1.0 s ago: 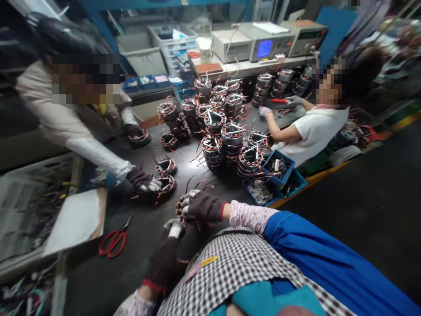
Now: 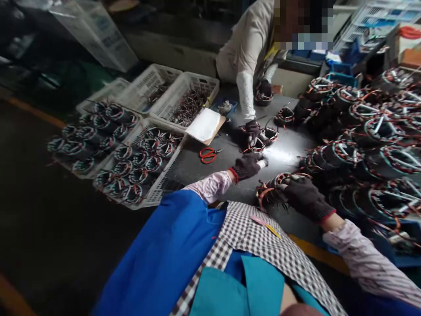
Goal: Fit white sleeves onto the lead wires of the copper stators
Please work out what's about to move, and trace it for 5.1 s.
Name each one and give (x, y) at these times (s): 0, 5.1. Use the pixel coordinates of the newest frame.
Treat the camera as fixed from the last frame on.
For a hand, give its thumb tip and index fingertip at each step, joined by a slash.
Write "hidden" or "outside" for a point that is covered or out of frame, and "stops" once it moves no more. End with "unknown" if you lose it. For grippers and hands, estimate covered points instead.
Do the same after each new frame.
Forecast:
left hand: (262, 161)/(268, 162) (274, 192)/(278, 191)
right hand: (285, 192)/(276, 191) (284, 183)/(287, 185)

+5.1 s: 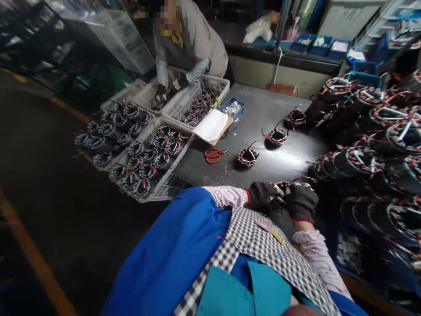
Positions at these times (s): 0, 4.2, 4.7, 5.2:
copper stator with lead wires: (283, 195) (237, 156) (243, 145) (243, 145)
left hand: (277, 197)/(281, 196) (246, 163)/(243, 159) (266, 204)/(271, 202) (270, 201)/(273, 202)
right hand: (288, 188)/(291, 191) (284, 199)/(288, 195) (280, 188)/(280, 186) (281, 189)/(282, 187)

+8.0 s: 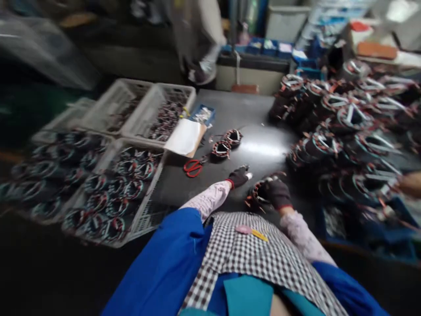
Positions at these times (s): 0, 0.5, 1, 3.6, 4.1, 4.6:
right hand: (266, 183)/(263, 185) (256, 189)/(254, 190) (267, 186)/(263, 186) (255, 197)/(254, 198) (252, 198)/(253, 199) (257, 197)/(258, 197)

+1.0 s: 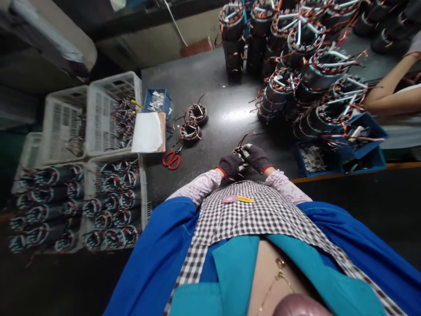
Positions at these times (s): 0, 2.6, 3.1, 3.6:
right hand: (243, 152)/(241, 153) (234, 166)/(235, 167) (231, 168)/(235, 168) (236, 165)/(239, 164)

